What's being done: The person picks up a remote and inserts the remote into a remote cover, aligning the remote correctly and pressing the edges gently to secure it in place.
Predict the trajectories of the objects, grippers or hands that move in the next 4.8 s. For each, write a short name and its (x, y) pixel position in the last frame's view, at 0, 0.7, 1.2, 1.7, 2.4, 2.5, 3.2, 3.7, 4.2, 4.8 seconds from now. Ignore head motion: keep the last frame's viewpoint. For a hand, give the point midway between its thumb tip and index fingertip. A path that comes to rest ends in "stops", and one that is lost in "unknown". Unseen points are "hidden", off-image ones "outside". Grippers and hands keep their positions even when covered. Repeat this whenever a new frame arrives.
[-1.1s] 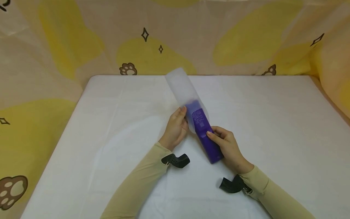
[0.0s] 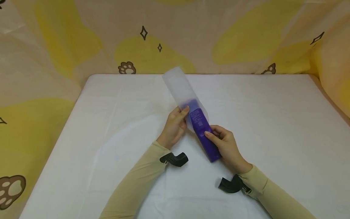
purple remote control: (201, 130) (197, 127) (198, 127) (199, 126) (195, 123) (191, 120) stops
translucent silicone remote cover: (185, 99) (180, 98) (183, 98) (186, 97) (180, 96) (176, 94) (175, 93) (176, 93) stops
left hand: (188, 106) (184, 105) (186, 104) (188, 105) (183, 102) (180, 101) (179, 100) (179, 101) (180, 102) (182, 103)
right hand: (203, 131) (201, 134) (202, 133) (204, 132) (200, 134) (199, 134) stops

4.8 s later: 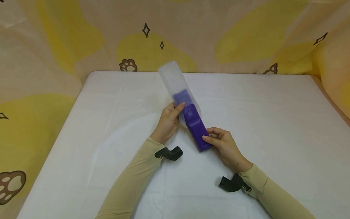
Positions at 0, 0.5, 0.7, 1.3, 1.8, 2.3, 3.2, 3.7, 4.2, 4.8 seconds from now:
translucent silicone remote cover: (180, 94) (181, 94) (181, 95) (183, 96) (184, 96) (185, 97) (185, 98) (187, 99) (188, 99) (186, 102)
left hand: (184, 102) (185, 102) (185, 103) (185, 103) (186, 104) (188, 104) (188, 105) (189, 106) (190, 107) (186, 105)

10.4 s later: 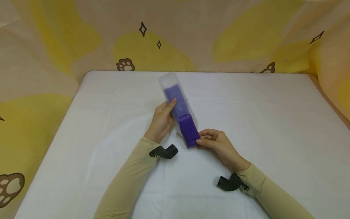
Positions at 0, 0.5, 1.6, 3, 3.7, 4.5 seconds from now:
translucent silicone remote cover: (178, 105) (180, 106) (182, 107) (185, 109) (186, 109) (180, 113)
left hand: (176, 100) (179, 101) (182, 103) (185, 105) (186, 106) (176, 98)

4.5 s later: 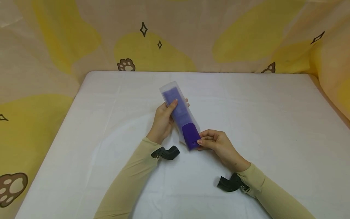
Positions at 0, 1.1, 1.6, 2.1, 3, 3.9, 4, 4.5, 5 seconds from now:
purple remote control: (183, 118) (184, 117) (185, 116) (185, 117) (186, 116) (187, 115) (187, 115) (187, 115) (189, 110)
translucent silicone remote cover: (180, 113) (183, 114) (183, 113) (184, 114) (185, 115) (187, 114) (186, 114) (186, 114) (187, 109)
left hand: (177, 99) (181, 101) (182, 101) (183, 102) (184, 103) (189, 110) (189, 111) (188, 111) (188, 106)
right hand: (196, 141) (197, 140) (196, 139) (197, 139) (197, 139) (198, 137) (198, 137) (201, 133) (206, 126)

